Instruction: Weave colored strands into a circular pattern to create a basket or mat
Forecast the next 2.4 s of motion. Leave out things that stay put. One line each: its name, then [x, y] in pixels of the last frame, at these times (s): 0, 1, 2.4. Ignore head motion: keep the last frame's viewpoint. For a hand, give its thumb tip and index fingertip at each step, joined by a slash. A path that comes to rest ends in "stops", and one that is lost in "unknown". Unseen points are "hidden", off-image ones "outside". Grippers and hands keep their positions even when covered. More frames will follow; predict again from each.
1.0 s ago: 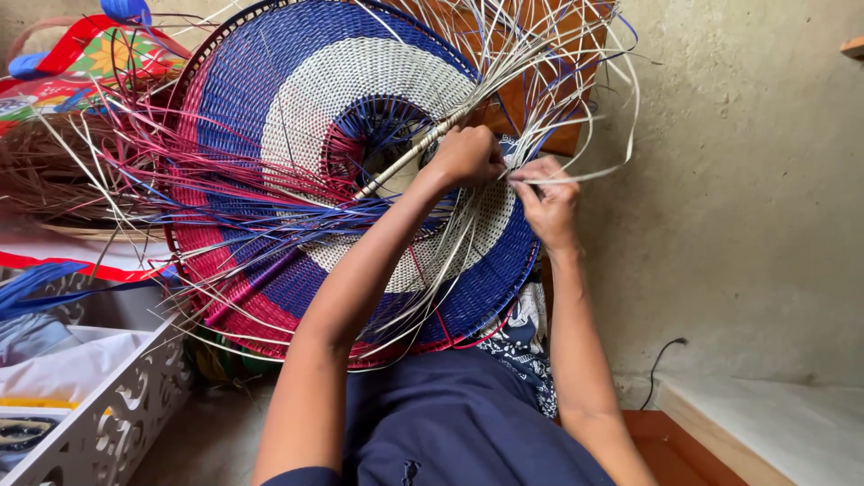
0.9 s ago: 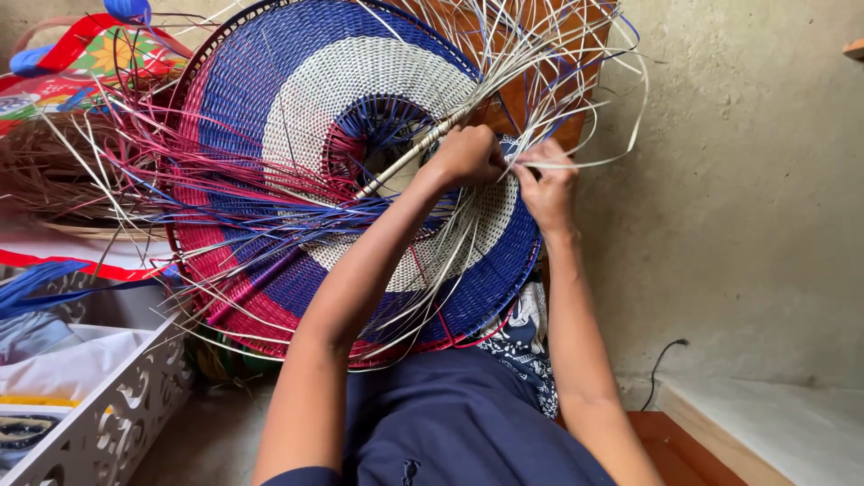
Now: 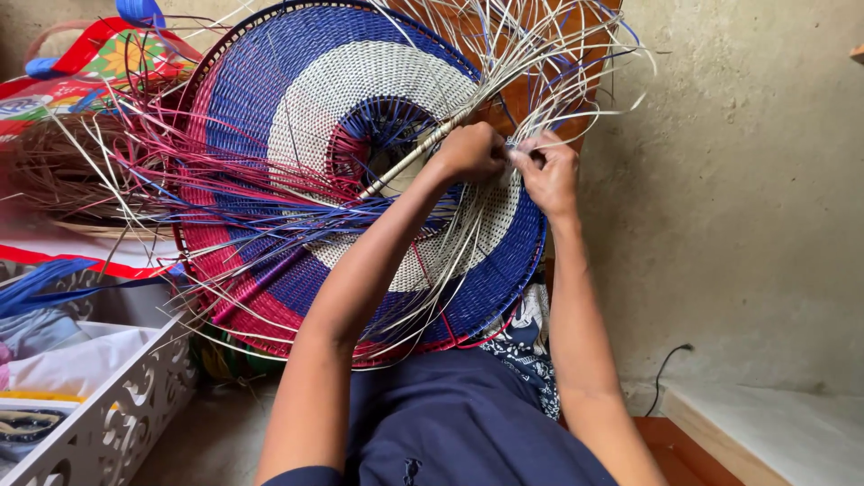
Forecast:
left hand: [504, 163]/[502, 160] [495, 170]/[492, 172] [495, 169]/[487, 168]
right hand: [510, 151]/[516, 149] [507, 171]/[510, 159] [505, 166]/[513, 170]

